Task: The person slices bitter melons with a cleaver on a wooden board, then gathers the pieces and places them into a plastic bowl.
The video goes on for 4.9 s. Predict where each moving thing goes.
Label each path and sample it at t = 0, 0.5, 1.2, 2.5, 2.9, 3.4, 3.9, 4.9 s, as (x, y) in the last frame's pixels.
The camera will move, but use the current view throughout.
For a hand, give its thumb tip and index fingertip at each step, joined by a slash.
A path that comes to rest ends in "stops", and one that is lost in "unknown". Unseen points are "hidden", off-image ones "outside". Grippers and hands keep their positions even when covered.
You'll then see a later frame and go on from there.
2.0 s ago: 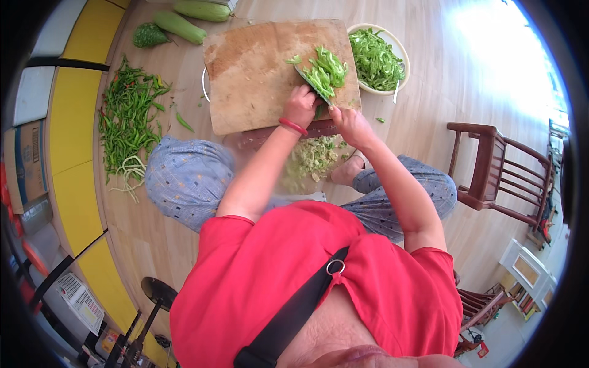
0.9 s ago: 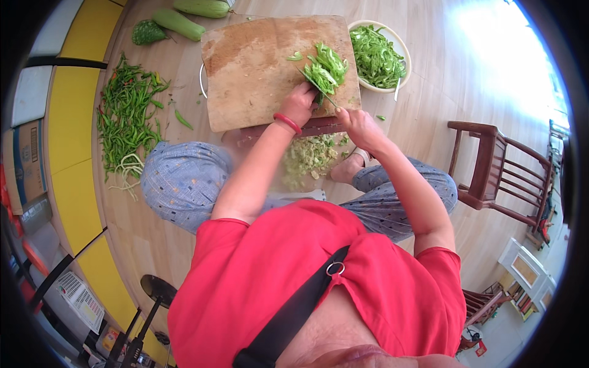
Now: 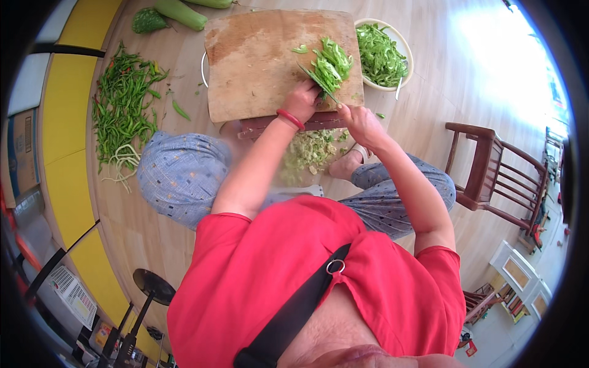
left hand: (321, 98)/(323, 89) (320, 97)/(322, 91) (320, 97)/(320, 95) (319, 100)/(320, 99) (322, 100)/(321, 100) (322, 99)/(321, 99) (322, 101)/(321, 102) (268, 57)/(268, 54)
right hand: (345, 117)/(343, 110) (341, 112)/(340, 107) (342, 109)/(344, 111) (339, 102)/(342, 108) (338, 96)/(345, 114) (342, 100)/(349, 118) (338, 102)/(346, 120) (333, 117)/(340, 108)

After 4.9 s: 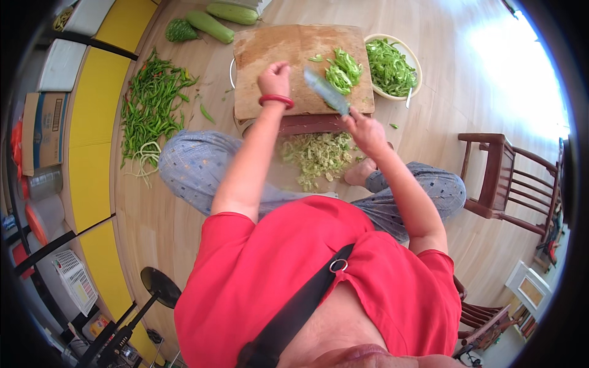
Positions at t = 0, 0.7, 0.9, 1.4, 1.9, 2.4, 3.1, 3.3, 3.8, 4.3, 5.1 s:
steel cleaver with black handle: (330, 96) (340, 79) (361, 70) (316, 77) (385, 65) (335, 80) stops
bunch of bitter melon slices: (343, 71) (349, 69) (369, 63) (392, 67) stops
metal spoon: (409, 96) (409, 96) (409, 96) (409, 96) (409, 96) (409, 96) (409, 96) (409, 96) (409, 96) (409, 96) (417, 82)
left hand: (288, 66)/(288, 64) (298, 119)/(295, 114) (297, 126)/(293, 119) (310, 155)/(312, 148) (311, 166)/(313, 157) (310, 168)/(313, 157) (290, 171)/(299, 158) (293, 168)/(303, 153) (299, 163)/(307, 150) (296, 170)/(309, 153) (295, 174)/(303, 160)
right hand: (345, 118)/(352, 112) (348, 99)/(362, 93) (364, 88)/(375, 91) (318, 98)/(332, 86) (381, 79)/(385, 85) (330, 103)/(341, 94) (384, 120)/(386, 119) (380, 117)/(383, 117) (359, 110)/(360, 111) (388, 73)/(391, 76) (415, 97)/(414, 99)

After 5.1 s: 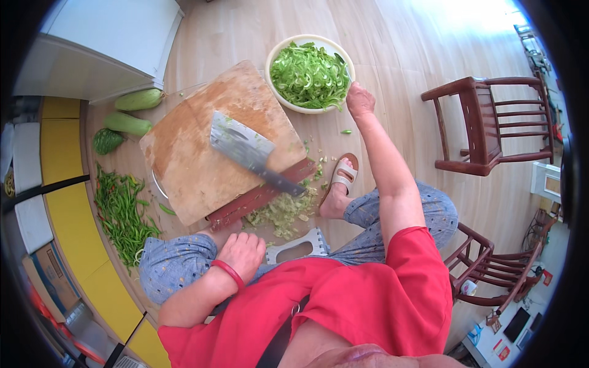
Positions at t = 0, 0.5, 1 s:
metal spoon: (348, 74) (342, 61) (259, 113)
left hand: (257, 260)/(257, 244) (259, 256)/(260, 249) (253, 248)/(251, 238)
right hand: (354, 90)/(354, 91) (350, 74)/(349, 72) (287, 107)/(289, 115)

